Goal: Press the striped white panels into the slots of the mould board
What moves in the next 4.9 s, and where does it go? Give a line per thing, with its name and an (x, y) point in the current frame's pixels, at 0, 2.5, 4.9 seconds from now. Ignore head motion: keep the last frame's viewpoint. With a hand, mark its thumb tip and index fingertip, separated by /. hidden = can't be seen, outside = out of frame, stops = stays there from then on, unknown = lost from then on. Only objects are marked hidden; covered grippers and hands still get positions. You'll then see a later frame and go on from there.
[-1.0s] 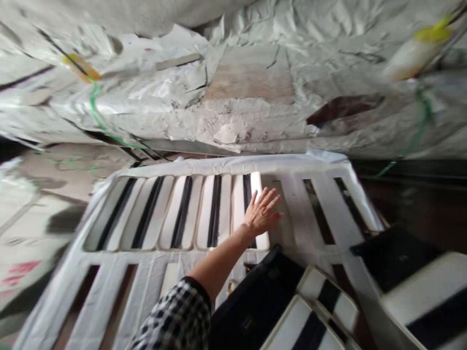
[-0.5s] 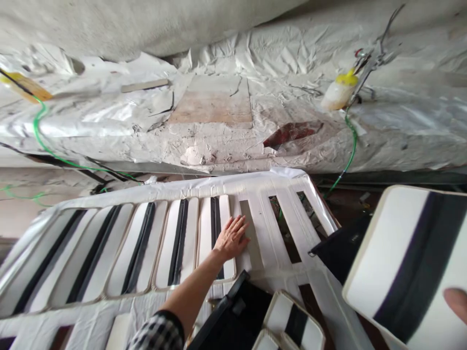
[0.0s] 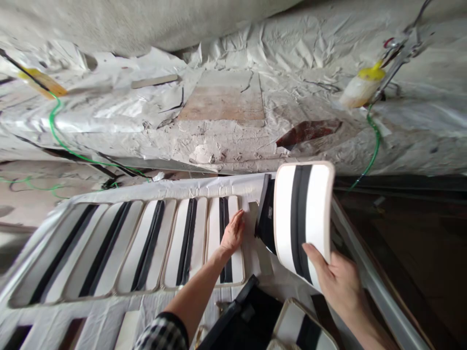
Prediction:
white panel with black stripe: (301, 222) (263, 232) (258, 231)
left hand: (243, 222)/(244, 213) (259, 240)/(255, 219) (257, 237)/(251, 217)
right hand: (310, 249)/(309, 259) (277, 240)/(285, 234) unknown

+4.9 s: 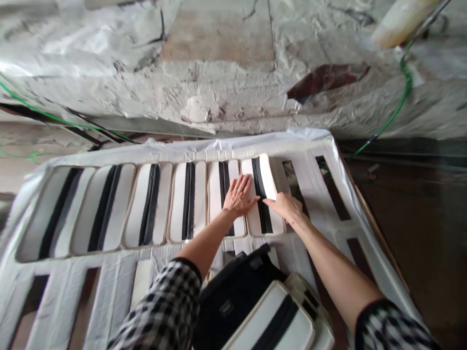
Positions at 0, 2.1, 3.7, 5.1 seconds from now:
white panel with black stripe: (274, 326) (390, 185) hidden (303, 193)
left hand: (259, 200)/(254, 181) (277, 204)/(274, 192) (287, 193)/(289, 180) (299, 204)/(294, 182)

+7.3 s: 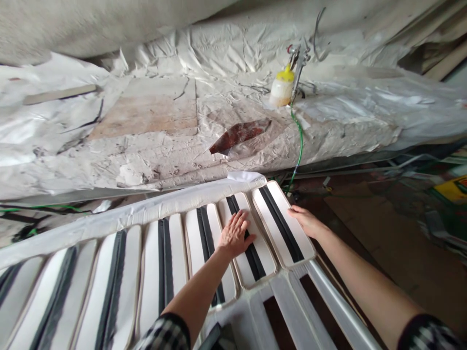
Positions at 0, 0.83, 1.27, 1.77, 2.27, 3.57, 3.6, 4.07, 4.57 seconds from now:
left hand: (254, 236)/(249, 223) (256, 236)/(253, 218) (256, 236)/(253, 218) (258, 232)/(254, 218) (261, 227)/(258, 212) (265, 231)/(259, 212) (265, 232)/(259, 212) (265, 235)/(259, 212) (266, 229)/(258, 211)
right hand: (286, 213)/(287, 212) (285, 211)/(285, 210) (279, 212)/(277, 209) (273, 216)/(278, 211) (273, 212)/(278, 209) (287, 236)/(292, 232) (287, 237)/(292, 232) (282, 240)/(296, 233) (284, 240)/(301, 224)

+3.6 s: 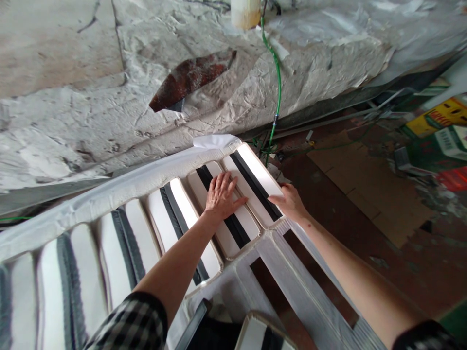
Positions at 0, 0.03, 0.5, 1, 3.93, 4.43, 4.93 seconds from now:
right hand: (270, 198)/(276, 193) (270, 198)/(276, 193) (265, 203)/(280, 192) (266, 203)/(284, 182) unknown

